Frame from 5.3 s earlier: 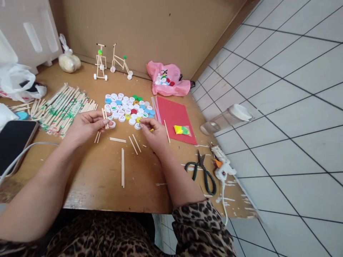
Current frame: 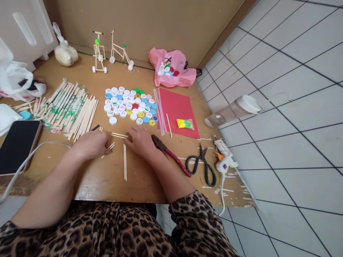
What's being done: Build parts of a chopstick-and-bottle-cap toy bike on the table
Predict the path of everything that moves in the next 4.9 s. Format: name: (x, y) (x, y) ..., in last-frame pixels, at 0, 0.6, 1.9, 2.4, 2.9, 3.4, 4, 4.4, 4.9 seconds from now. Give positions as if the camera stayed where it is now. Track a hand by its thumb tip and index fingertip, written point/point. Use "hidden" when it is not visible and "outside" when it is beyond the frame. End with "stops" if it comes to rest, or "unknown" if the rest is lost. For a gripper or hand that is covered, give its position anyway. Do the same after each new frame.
short wooden stick: (109, 150) (115, 132) (119, 135) (119, 136) (118, 135) (117, 137) (111, 140) stops
short wooden stick: (110, 146) (113, 132) (117, 135) (117, 136) (117, 135) (116, 136) (109, 140) stops
left hand: (108, 149)/(103, 154) (112, 139)/(110, 141) (127, 138)/(120, 141) (127, 140)/(121, 141) (126, 140)/(120, 140) (125, 141)/(120, 142) (110, 147)/(106, 149) (110, 147)/(105, 148) (112, 145)/(107, 146)
right hand: (126, 138)/(126, 136) (124, 134)/(118, 133) (115, 144)/(114, 123) (115, 145)/(114, 124) (114, 145)/(113, 122) (118, 131)/(121, 132) (120, 132)/(123, 137) (121, 134)/(123, 135) (123, 135)/(121, 128)

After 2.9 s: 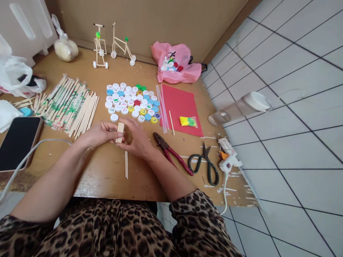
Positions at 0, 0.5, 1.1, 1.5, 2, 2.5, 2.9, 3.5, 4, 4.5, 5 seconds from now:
short wooden stick: (121, 133) (120, 134) (118, 137) (115, 131) (115, 131) (113, 129) (114, 130) (115, 134) stops
short wooden stick: (123, 133) (121, 135) (121, 138) (122, 138) (121, 135) (118, 138) (119, 137) (119, 138) (122, 138) stops
short wooden stick: (120, 133) (118, 134) (112, 137) (111, 137) (111, 136) (111, 133) (115, 136) (118, 135) (122, 135) stops
short wooden stick: (118, 133) (117, 134) (110, 137) (110, 137) (110, 137) (111, 129) (112, 129) (109, 123) (108, 125) (111, 129) (117, 130)
left hand: (127, 137)/(121, 138) (126, 139)/(121, 140) (112, 145)/(108, 147) (111, 144)/(106, 146) (114, 142)/(108, 144) (119, 137)/(111, 138) (120, 136)/(112, 136) (111, 129)/(113, 128) (111, 124)/(114, 118) (115, 117)/(113, 118) (126, 117)/(119, 123)
right hand: (115, 143)/(114, 120) (119, 128)/(123, 129) (122, 130)/(124, 134) (123, 132)/(124, 133) (125, 133)/(122, 125) (120, 134)/(111, 132) (122, 133)/(116, 134) (125, 134)/(120, 135) (128, 129)/(122, 129) (130, 128)/(125, 129) (114, 138)/(119, 145)

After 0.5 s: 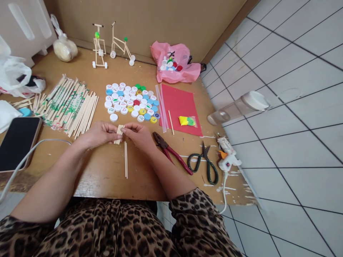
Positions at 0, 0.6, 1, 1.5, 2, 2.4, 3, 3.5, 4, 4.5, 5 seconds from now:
short wooden stick: (120, 134) (118, 136) (115, 131) (115, 131) (113, 129) (114, 129) (115, 134) stops
short wooden stick: (118, 134) (112, 137) (111, 137) (111, 136) (110, 133) (115, 136) (117, 135) (121, 135) stops
short wooden stick: (117, 133) (110, 137) (109, 137) (110, 136) (110, 129) (112, 129) (109, 123) (107, 125) (111, 128) (117, 130) (120, 126)
left hand: (126, 139)/(121, 140) (111, 145)/(107, 147) (111, 144)/(105, 146) (113, 142)/(107, 144) (119, 137)/(111, 137) (120, 136)/(112, 135) (110, 129)/(112, 128) (111, 124)/(114, 118) (115, 117)/(113, 118) (126, 117)/(119, 122) (123, 117)/(121, 120)
right hand: (119, 128)/(122, 129) (121, 130)/(124, 134) (123, 131)/(124, 133) (125, 133)/(122, 125) (120, 134)/(111, 132) (122, 133)/(116, 134) (125, 134)/(119, 135) (128, 129)/(122, 129) (129, 128)/(125, 128) (114, 138)/(119, 144) (116, 136)/(120, 143)

